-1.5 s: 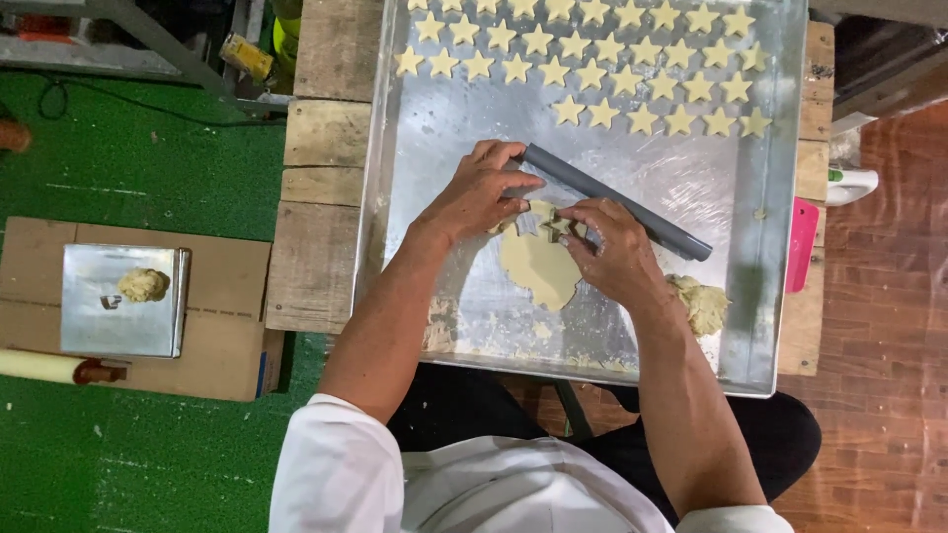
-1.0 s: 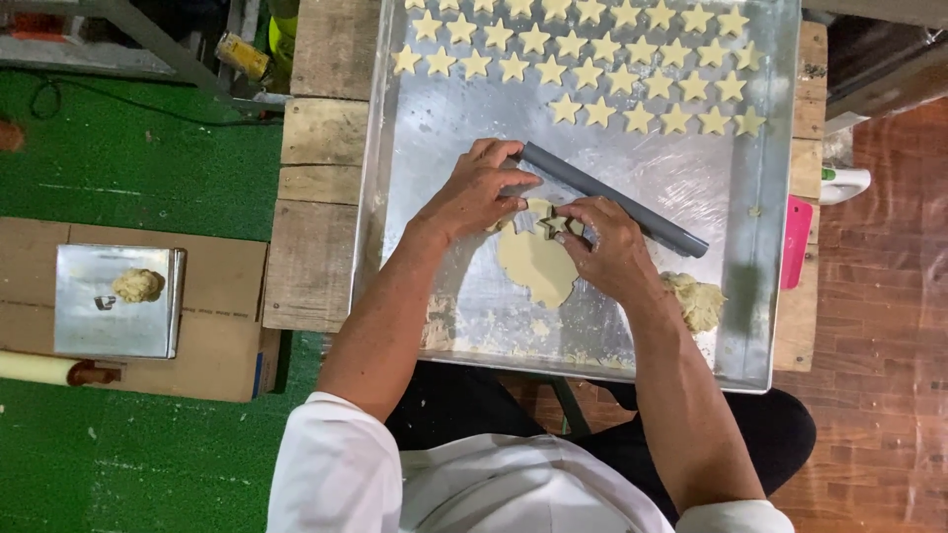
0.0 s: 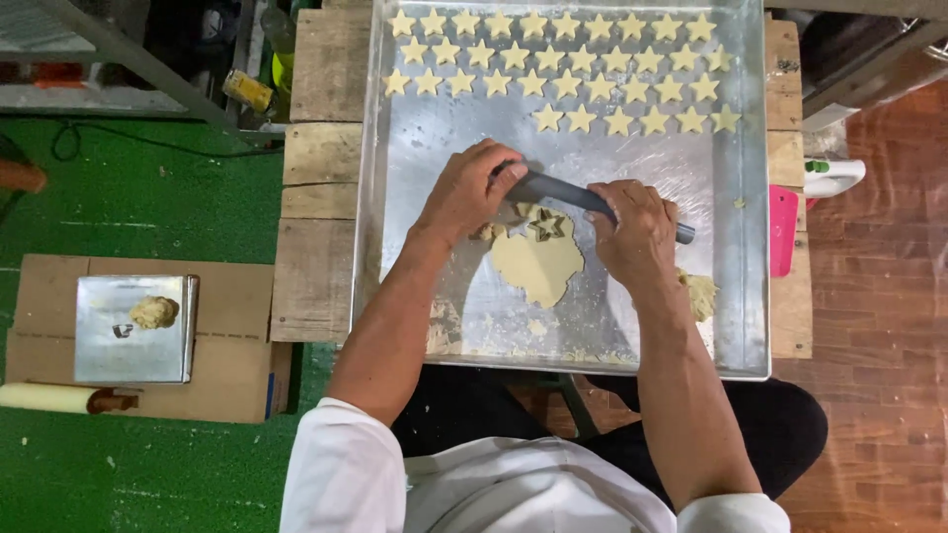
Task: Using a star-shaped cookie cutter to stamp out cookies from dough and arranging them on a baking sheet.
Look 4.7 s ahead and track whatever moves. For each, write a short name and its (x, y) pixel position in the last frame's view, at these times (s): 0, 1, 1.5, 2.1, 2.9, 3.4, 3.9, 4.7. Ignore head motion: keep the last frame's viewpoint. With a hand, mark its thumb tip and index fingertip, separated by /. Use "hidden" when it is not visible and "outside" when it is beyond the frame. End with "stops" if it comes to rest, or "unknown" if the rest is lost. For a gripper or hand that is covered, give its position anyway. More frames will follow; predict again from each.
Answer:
gray pipe rolling pin: (595, 201) (576, 224) (577, 215) (574, 227) (572, 213) (576, 226) stops
left hand: (524, 165)/(522, 164) (507, 177)/(511, 164) (509, 169)/(515, 152) (514, 187)/(515, 169) (512, 161)/(513, 145) (514, 195)/(515, 169) (516, 196)/(517, 169) (520, 200)/(516, 164)
right hand: (598, 215)/(594, 191) (590, 187)/(596, 161) (593, 179)/(595, 138) (589, 200)/(590, 167) (587, 171)/(587, 133) (591, 195)/(590, 156) (590, 195)/(592, 149) (572, 201)/(587, 163)

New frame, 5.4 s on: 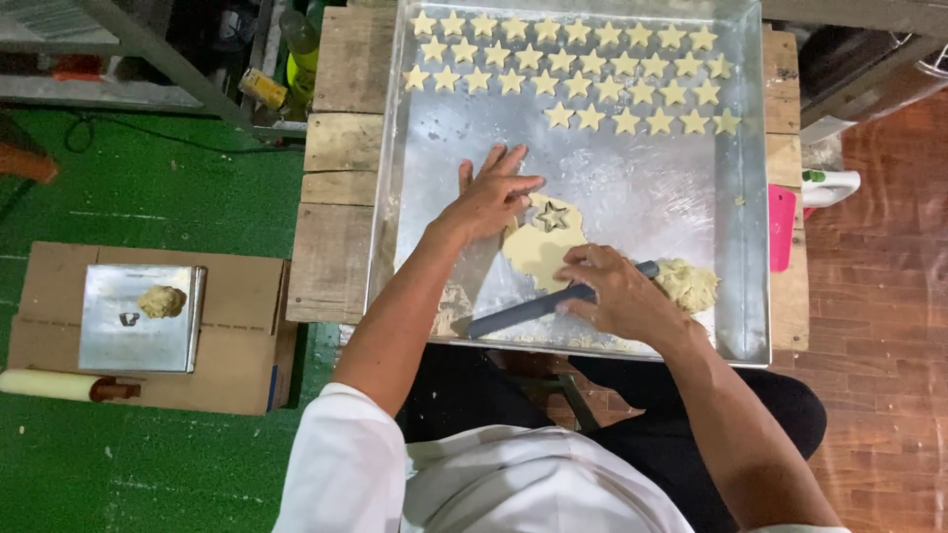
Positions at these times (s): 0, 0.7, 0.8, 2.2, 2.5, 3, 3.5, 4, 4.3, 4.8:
metal star cookie cutter: (552, 216) (552, 218) (554, 218) (552, 218) (560, 208) (560, 206) (555, 203) (554, 202) (555, 198) (573, 199)
left hand: (528, 199)/(544, 181) (541, 191)/(553, 183) (543, 186)/(552, 172) (530, 205)/(544, 203) (539, 195)/(553, 193) (555, 213)/(578, 182) (558, 207)/(573, 195) (559, 206)/(577, 188) (558, 210)/(579, 188) (568, 190)/(585, 179)
right hand: (566, 308)/(561, 285) (560, 229)/(561, 205) (558, 227)/(561, 200) (563, 225)/(562, 207) (576, 213)/(573, 193) (565, 219)/(565, 197) (563, 217)/(561, 198) (566, 217)/(566, 197) (571, 214)/(571, 197) (577, 209)/(584, 192)

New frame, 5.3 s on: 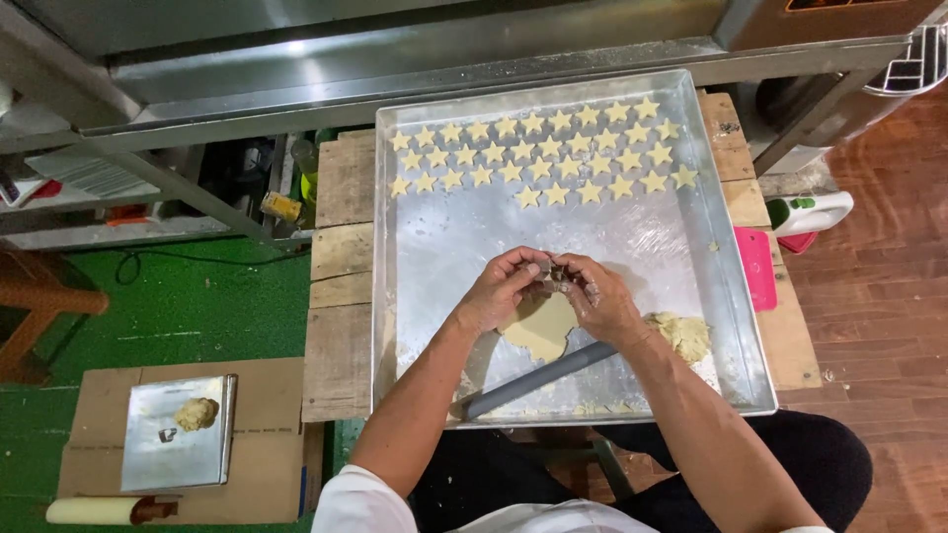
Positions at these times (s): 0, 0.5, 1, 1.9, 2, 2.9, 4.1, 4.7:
metal star cookie cutter: (557, 274) (556, 269) (555, 266) (584, 241) (586, 239) (586, 242) (582, 246) (578, 248)
star-shaped dough cookie: hidden (553, 273) (549, 272) (538, 255) (522, 245) (492, 243) (498, 198) (498, 197)
left hand: (540, 266)/(551, 258) (547, 275)/(550, 263) (550, 275)/(548, 268) (534, 258)/(526, 247) (516, 248)/(513, 241) (460, 243)/(463, 233) (493, 207)/(488, 199) (493, 209)/(487, 198)
right hand: (559, 280)/(556, 258) (565, 275)/(556, 253) (560, 277)/(554, 262) (590, 256)/(587, 246) (592, 255)/(590, 242) (590, 258)/(594, 239) (586, 264)/(590, 245) (583, 263)/(586, 243)

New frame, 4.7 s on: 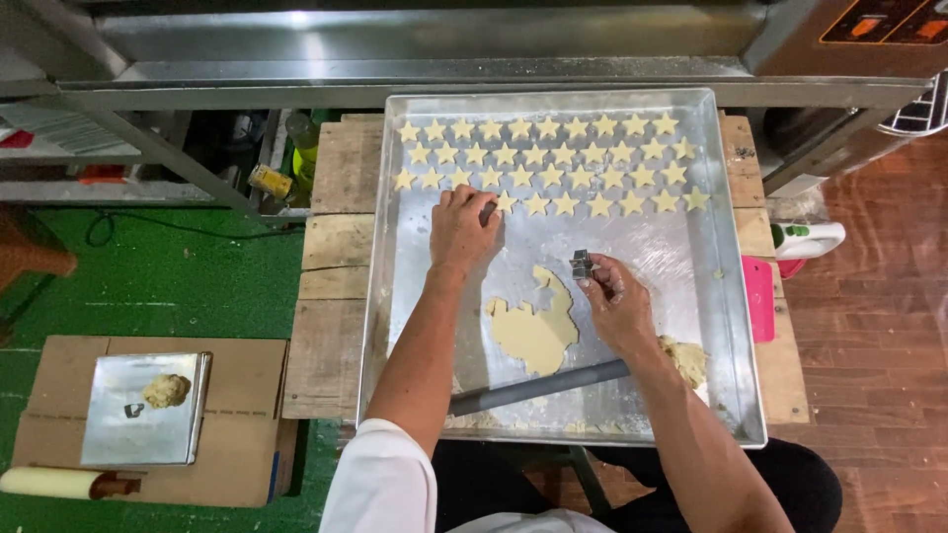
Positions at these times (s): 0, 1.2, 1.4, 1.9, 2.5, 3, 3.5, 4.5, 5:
metal star cookie cutter: (582, 265) (585, 262) (580, 266) (580, 272) (522, 334) (508, 327) stops
left hand: (498, 214)/(492, 201) (496, 243)/(501, 234) (519, 272)/(523, 252) (493, 317)/(504, 305) (487, 312)/(490, 299) (484, 333)/(492, 322) (486, 350)/(497, 326) (487, 351)/(499, 322) (475, 413)/(478, 391)
right hand: (586, 281)/(591, 260) (588, 280)/(594, 259) (586, 284)/(590, 263) (585, 289)/(589, 268) (519, 351)/(527, 326) (510, 345)/(517, 320) (508, 346)/(513, 321) (502, 343)/(516, 322) (556, 406)/(556, 377)

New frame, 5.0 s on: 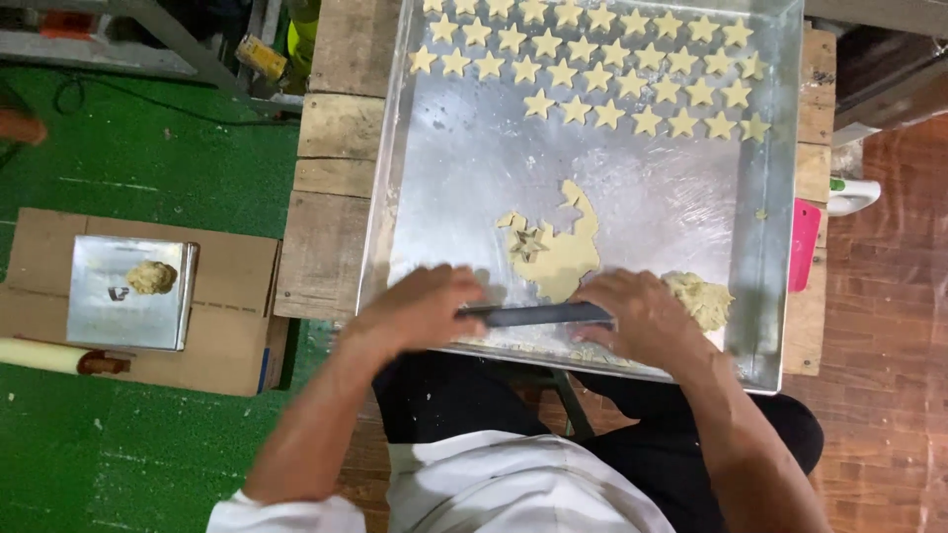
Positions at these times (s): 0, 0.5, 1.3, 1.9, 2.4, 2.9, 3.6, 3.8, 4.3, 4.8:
gray pipe rolling pin: (545, 314) (551, 254) (540, 250) (535, 232) (538, 246) (537, 259) (539, 221) (536, 222) (615, 168) (600, 203)
left hand: (485, 330)/(487, 309) (488, 250)/(485, 246) (488, 219)/(466, 239) (479, 189)/(466, 210) (484, 222)/(481, 201) (491, 251)/(487, 223) (480, 196)/(487, 167) (483, 197)/(488, 168) (498, 220)/(507, 211) (476, 227)/(504, 202)
right hand: (569, 332)/(572, 303) (580, 269)/(581, 245) (576, 231)/(572, 199) (580, 192)/(572, 158) (578, 221)/(575, 186) (572, 246)/(573, 210) (577, 197)/(570, 168) (564, 210)/(567, 178) (630, 206)/(643, 192) (620, 230)/(622, 211)

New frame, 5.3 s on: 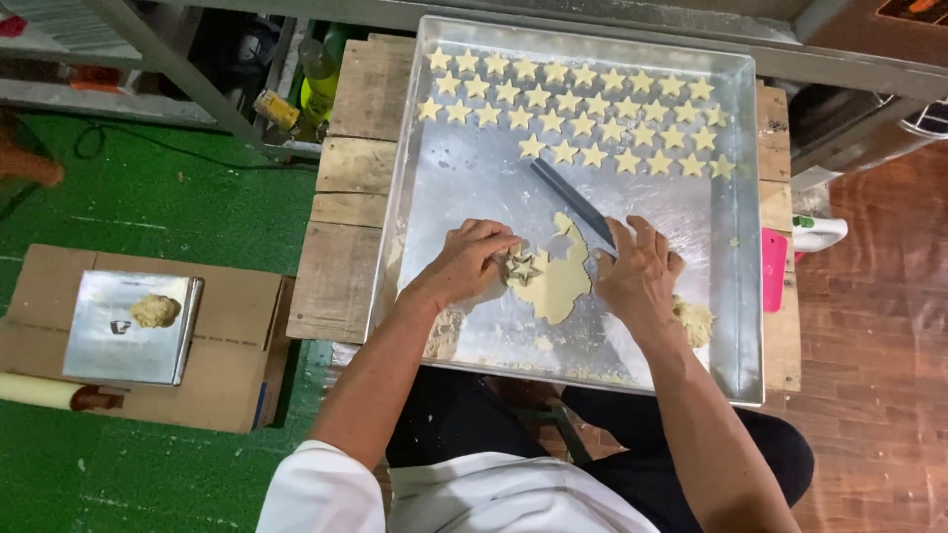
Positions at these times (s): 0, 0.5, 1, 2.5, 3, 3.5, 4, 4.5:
gray pipe rolling pin: (595, 221) (620, 220) (635, 226) stops
metal star cookie cutter: (521, 268) (521, 267) (522, 272) (546, 258) stops
left hand: (491, 264)/(517, 245) (493, 260)/(518, 245) (508, 268)/(523, 256) (536, 274)/(538, 249) (533, 266)/(542, 241) (533, 265)/(545, 243) (540, 265)/(549, 243) (542, 265)/(550, 240)
right hand: (601, 255)/(609, 225) (659, 248)/(642, 219) outside/(534, 477) (553, 263)/(546, 242) (552, 260)/(550, 246) (553, 260)/(551, 242) (556, 259)/(544, 236) (553, 258)/(545, 236)

